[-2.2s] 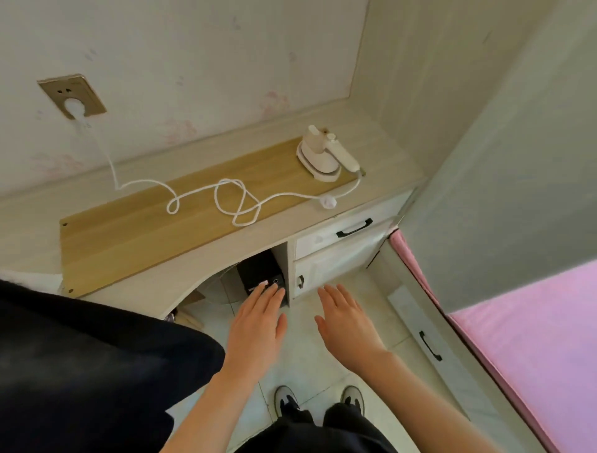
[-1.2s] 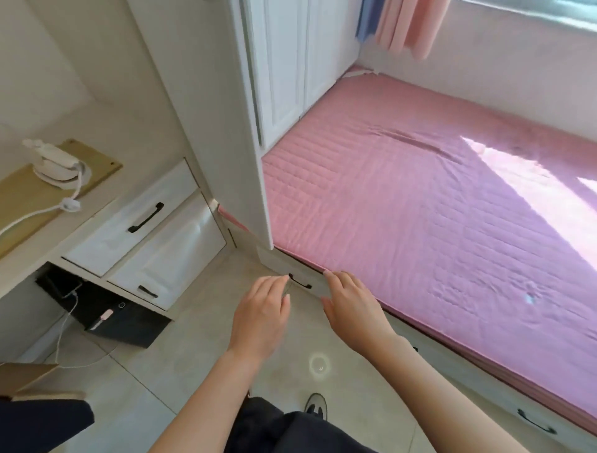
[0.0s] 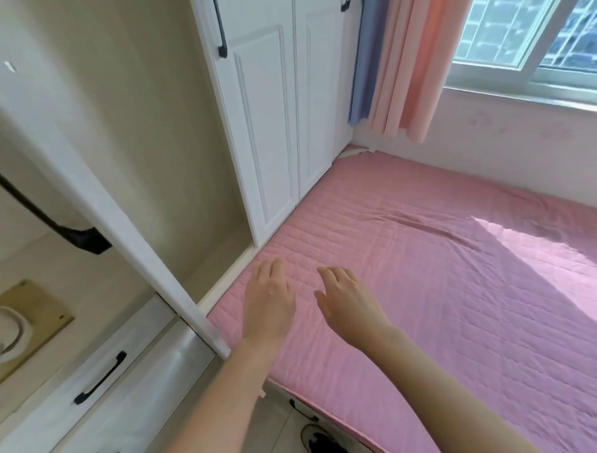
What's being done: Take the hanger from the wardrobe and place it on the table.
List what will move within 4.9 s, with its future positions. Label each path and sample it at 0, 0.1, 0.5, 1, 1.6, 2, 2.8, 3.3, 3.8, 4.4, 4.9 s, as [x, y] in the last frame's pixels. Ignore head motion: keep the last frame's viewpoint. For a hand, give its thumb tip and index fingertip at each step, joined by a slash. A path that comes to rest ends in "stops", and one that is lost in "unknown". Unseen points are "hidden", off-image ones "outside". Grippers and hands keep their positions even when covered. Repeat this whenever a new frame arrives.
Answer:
bunch of pink and yellow hangers: hidden hidden outside outside outside outside outside outside [30, 40] [170, 145] [254, 240]
left hand: [279, 282]/[279, 260] [270, 260]/[269, 241] [226, 192]/[217, 178] [135, 118]/[120, 99] [8, 43]/outside outside outside outside [23, 29]/[31, 17] [165, 148]/[168, 140] [268, 259]/[271, 252]
right hand: [316, 290]/[319, 270] [306, 266]/[309, 250] [263, 187]/[261, 178] [191, 106]/[187, 101] [102, 50]/[101, 48] [48, 26]/[62, 45] [6, 28]/[23, 43] [19, 7]/[18, 23] [75, 14]/[82, 26] [200, 122]/[202, 137] [308, 238]/[305, 253]

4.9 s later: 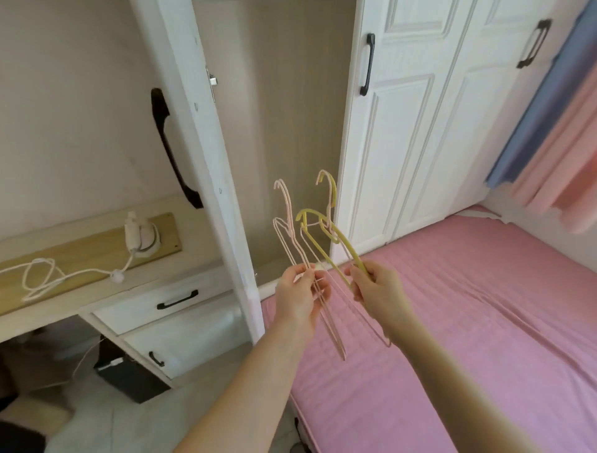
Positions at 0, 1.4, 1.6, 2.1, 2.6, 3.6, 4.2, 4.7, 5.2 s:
bunch of pink and yellow hangers: [315, 252] outside outside outside outside [110, 312] [131, 246] [147, 215] [170, 192]
left hand: [313, 271]/[318, 267] outside outside outside outside [121, 297]/[130, 293] [145, 237]/[149, 235] [144, 203]/[147, 205] [151, 176]/[155, 181]
right hand: [355, 270]/[347, 282] outside outside outside outside [124, 331]/[123, 335] [134, 267]/[138, 272] [153, 236]/[154, 239] [186, 221]/[182, 220]

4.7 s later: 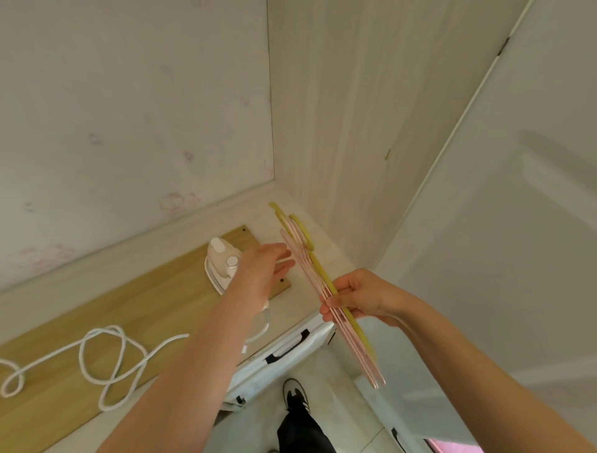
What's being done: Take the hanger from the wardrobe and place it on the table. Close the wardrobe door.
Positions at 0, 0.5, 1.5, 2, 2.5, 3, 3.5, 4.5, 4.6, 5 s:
bunch of pink and yellow hangers: [317, 276] [307, 227] [303, 231] [300, 234] [301, 235] stops
left hand: [286, 247]/[290, 249] [271, 195]/[276, 202] [262, 255]/[266, 246] [255, 257]/[259, 260] [260, 254]/[251, 254] [276, 266]/[258, 249] [287, 261]/[276, 237] [426, 358]/[430, 327] [462, 372]/[468, 341] outside
right hand: [327, 305]/[322, 305] [318, 254]/[316, 255] [324, 255]/[318, 258] [314, 260]/[311, 260] [325, 288]/[317, 273] [319, 272]/[311, 256] [321, 276]/[322, 256] [484, 398]/[494, 363] [522, 426]/[530, 387] outside

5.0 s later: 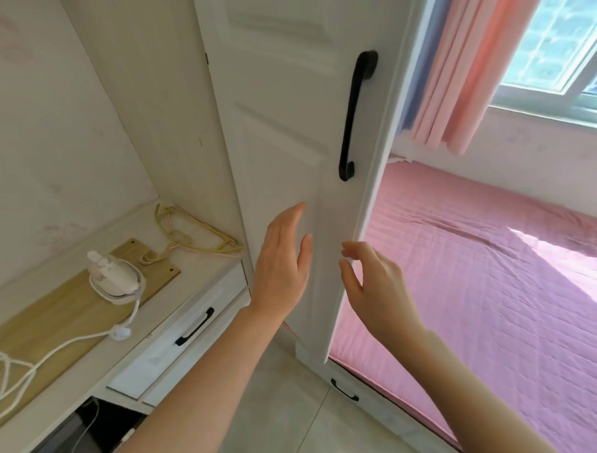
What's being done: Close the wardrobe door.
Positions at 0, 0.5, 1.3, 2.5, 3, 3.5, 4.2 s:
white wardrobe door with black handle: [303, 140] [301, 122] [321, 99] [282, 57] [264, 47] [249, 46] [231, 41]
left hand: [307, 231]/[302, 202] [348, 167]/[331, 122] [384, 147]/[371, 103] [341, 99]/[351, 67] [310, 86]/[320, 58] [297, 70]/[302, 43] [288, 73]/[295, 47]
right hand: [343, 260]/[344, 244] [353, 209]/[362, 204] [388, 173]/[392, 181] [368, 113]/[372, 116] [352, 80]/[359, 64] [311, 79]/[326, 43] [296, 78]/[310, 41]

